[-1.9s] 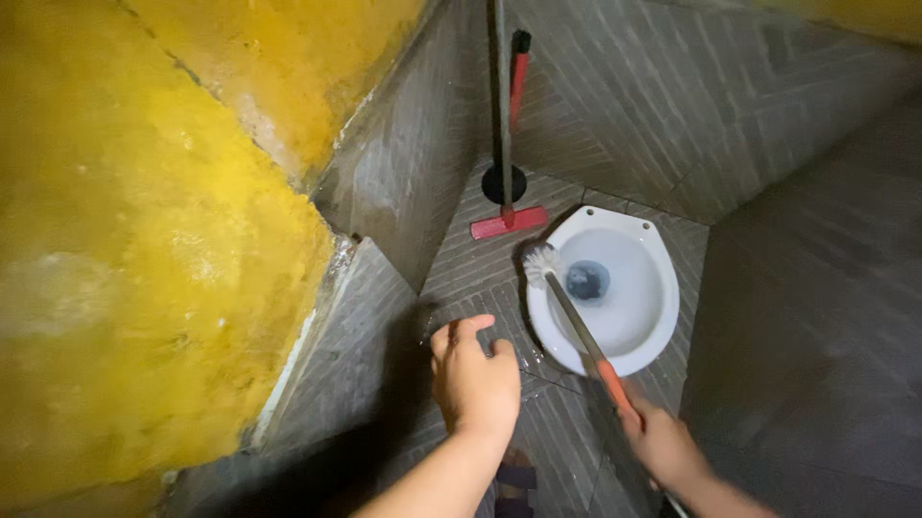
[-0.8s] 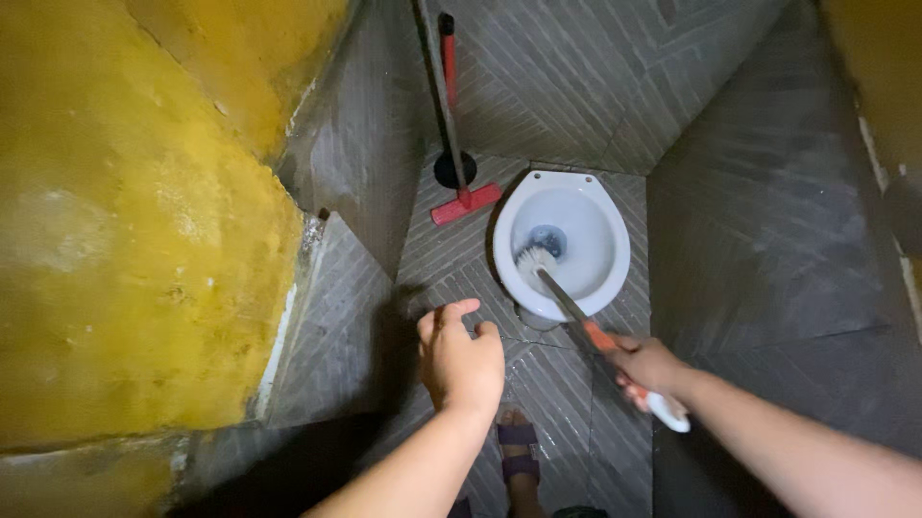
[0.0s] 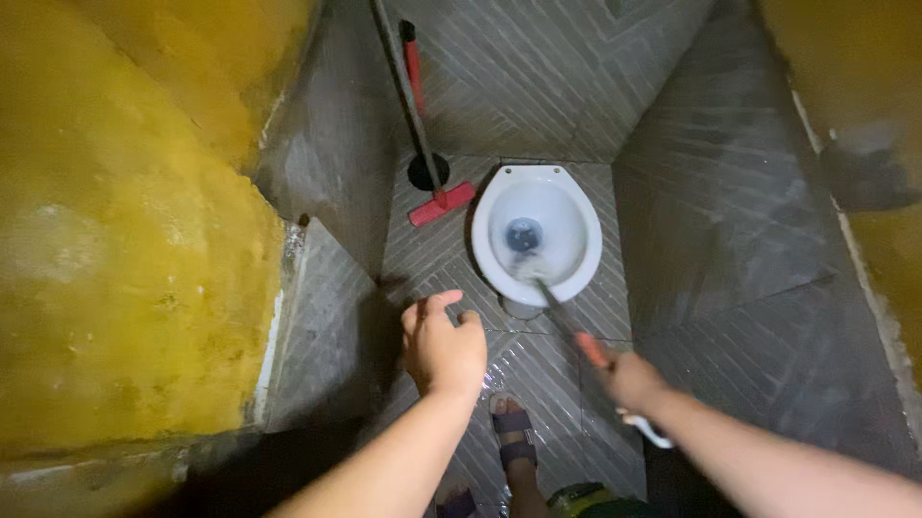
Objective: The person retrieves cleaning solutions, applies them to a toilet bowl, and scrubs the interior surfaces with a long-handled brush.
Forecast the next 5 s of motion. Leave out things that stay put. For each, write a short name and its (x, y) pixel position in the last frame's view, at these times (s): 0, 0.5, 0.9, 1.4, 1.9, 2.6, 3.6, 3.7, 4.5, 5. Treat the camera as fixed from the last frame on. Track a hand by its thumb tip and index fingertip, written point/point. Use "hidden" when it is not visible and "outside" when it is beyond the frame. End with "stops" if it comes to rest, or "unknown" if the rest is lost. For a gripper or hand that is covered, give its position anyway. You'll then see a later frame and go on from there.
long-handled toilet brush with orange grip: (579, 337) (573, 350) (643, 306) (650, 358) (622, 256) (549, 239) (576, 301) (556, 294) (558, 253) (569, 239)
left hand: (466, 314)/(455, 296) (468, 314)/(456, 295) (463, 312)/(453, 294) (470, 304)/(456, 287) (462, 284)/(448, 272) (460, 274)/(446, 263) stops
right hand: (598, 370)/(602, 368) (611, 398)/(610, 374) (675, 344)/(673, 344) (676, 414)/(678, 396) (641, 284)/(639, 283) (578, 266)/(572, 248) (608, 303)/(609, 312) (588, 299)/(589, 314) (564, 253)/(565, 266) (568, 237)/(570, 252)

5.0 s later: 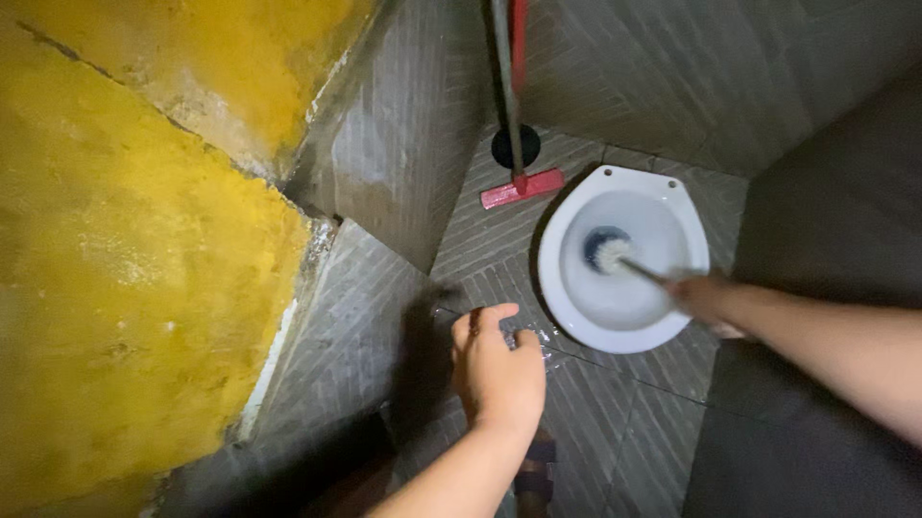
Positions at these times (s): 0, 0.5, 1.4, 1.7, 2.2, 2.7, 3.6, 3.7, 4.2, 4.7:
long-handled toilet brush with orange grip: (664, 283) (668, 239) (706, 332) (724, 325) (643, 246) (730, 294) (687, 352) (643, 342) (685, 348) (686, 266)
left hand: (522, 334)/(510, 313) (514, 332)/(501, 307) (507, 327)/(492, 305) (500, 324)/(487, 304) (494, 331)/(481, 312) (508, 310)/(494, 293) (532, 312)/(519, 295) (535, 313)/(522, 297) (543, 315)/(514, 304) (545, 319)/(509, 306)
right hand: (665, 284)/(659, 296) (640, 278)/(636, 299) (711, 329)/(715, 354) (728, 330)/(731, 355) (646, 268)/(648, 266) (743, 299)/(734, 309) (692, 358)/(688, 357) (662, 368)/(657, 360) (696, 360)/(706, 369) (712, 269)/(686, 258)

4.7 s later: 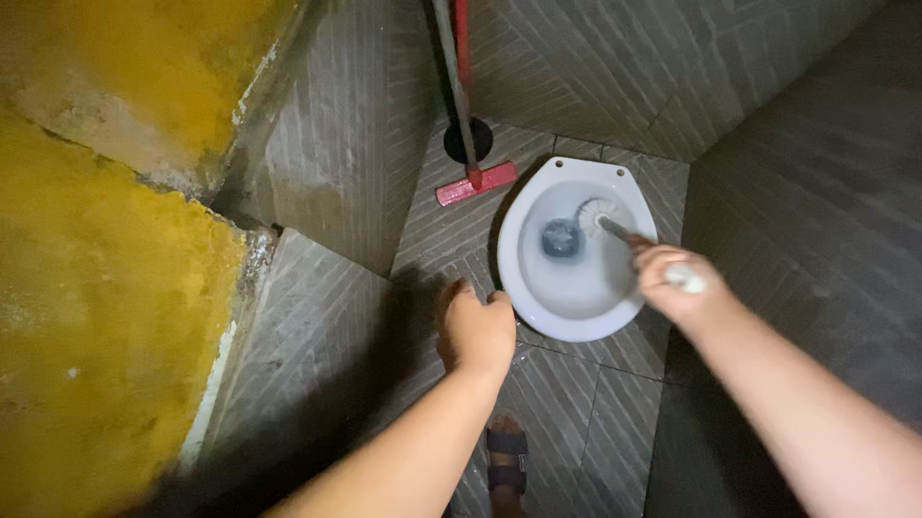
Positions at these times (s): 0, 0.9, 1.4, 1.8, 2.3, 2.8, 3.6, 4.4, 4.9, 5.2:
long-handled toilet brush with orange grip: (632, 240) (592, 292) (602, 255) (608, 282) (616, 350) (633, 350) (537, 324) (597, 279) (635, 309) (599, 286)
left hand: (496, 291)/(463, 282) (488, 299)/(460, 282) (471, 297)/(444, 283) (496, 303)/(466, 288) (514, 308)/(482, 292) (511, 319)/(477, 298) (510, 335)/(478, 314) (491, 346)/(461, 315) (488, 339)/(458, 316) (494, 331)/(462, 308)
right hand: (655, 242)/(632, 233) (610, 308)/(619, 313) (625, 252)/(610, 258) (626, 314)/(610, 298) (646, 380)/(632, 359) (636, 372)/(630, 358) (546, 381)/(553, 348) (649, 316)/(639, 321) (639, 316)/(652, 334) (649, 270)/(631, 285)

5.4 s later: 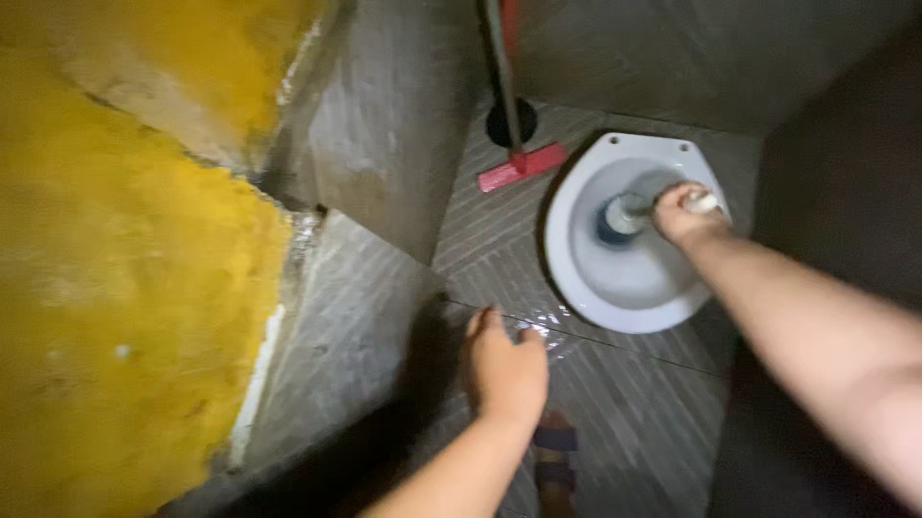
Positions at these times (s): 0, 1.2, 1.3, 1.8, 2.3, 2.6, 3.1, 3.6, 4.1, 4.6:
long-handled toilet brush with orange grip: (661, 209) (698, 306) (644, 320) (675, 309) (664, 307) (631, 244) (706, 290) (714, 276) (646, 368) (688, 428)
left hand: (525, 327)/(491, 303) (550, 295)/(521, 270) (551, 283)/(539, 267) (564, 282)/(538, 230) (547, 288)/(522, 222) (533, 283)/(520, 240) (514, 279)/(498, 246) (513, 289)/(500, 254) (530, 310)/(513, 270) (557, 361)/(539, 306)
right hand: (668, 212)/(664, 209) (713, 317)/(704, 319) (665, 348)/(657, 323) (692, 319)/(690, 325) (667, 316)/(671, 335) (641, 259)/(623, 255) (720, 308)/(718, 313) (754, 326)/(749, 322) (680, 422)/(684, 395) (678, 486)/(678, 452)

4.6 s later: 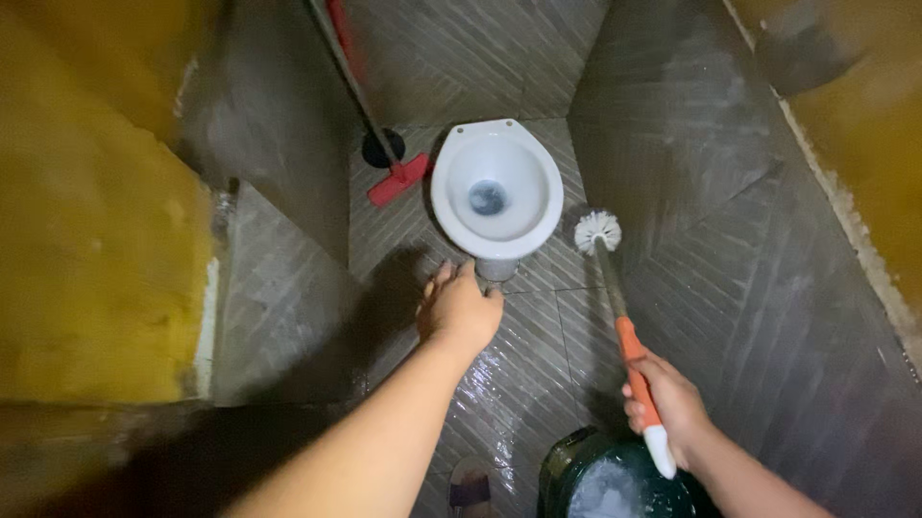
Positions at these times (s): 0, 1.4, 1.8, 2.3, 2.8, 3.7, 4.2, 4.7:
long-handled toilet brush with orange grip: (622, 319) (558, 249) (537, 327) (566, 239) (519, 322) (538, 303) (558, 298) (544, 308)
left hand: (496, 291)/(469, 260) (485, 304)/(461, 279) (485, 306)/(460, 279) (468, 304)/(446, 282) (464, 307)/(439, 287) (456, 314)/(431, 292) (450, 316)/(424, 294) (446, 319)/(417, 298)
right hand: (633, 364)/(626, 346) (562, 274)/(560, 276) (539, 349)/(541, 334) (579, 255)/(576, 261) (530, 352)/(532, 337) (554, 319)/(555, 319) (583, 321)/(580, 312) (562, 326)/(554, 328)

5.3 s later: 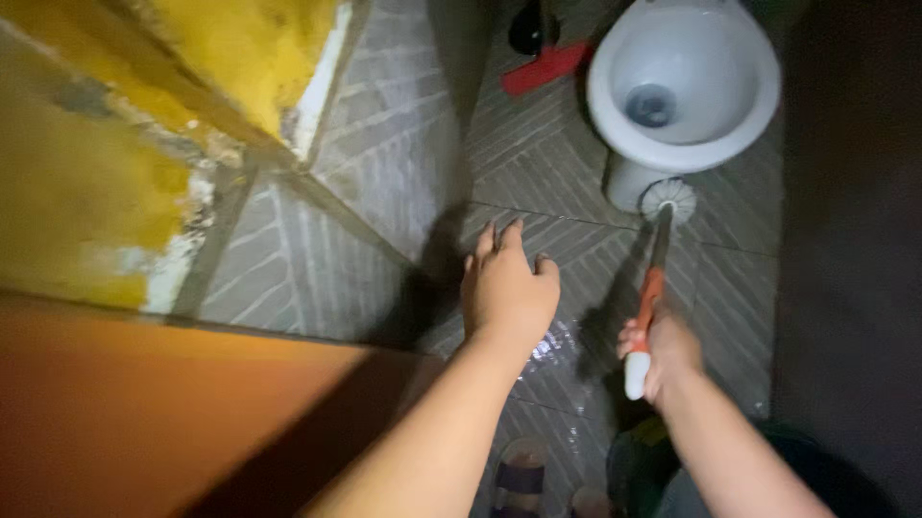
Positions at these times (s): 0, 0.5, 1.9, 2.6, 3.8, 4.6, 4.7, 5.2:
long-handled toilet brush with orange grip: (654, 276) (652, 246) (636, 277) (603, 234) (596, 186) (596, 209) (597, 190) (580, 192)
left hand: (544, 260)/(514, 220) (606, 231)/(575, 190) (610, 229)/(587, 188) (543, 214)/(514, 175) (541, 186)/(514, 161) (538, 193)/(513, 172) (537, 191)/(511, 170) (528, 211)/(504, 188)
right hand: (659, 293)/(643, 298) (658, 265)/(642, 269) (639, 301)/(625, 300) (596, 261)/(601, 249) (592, 215)/(597, 206) (594, 242)/(602, 230) (594, 210)/(602, 193) (567, 237)/(585, 231)

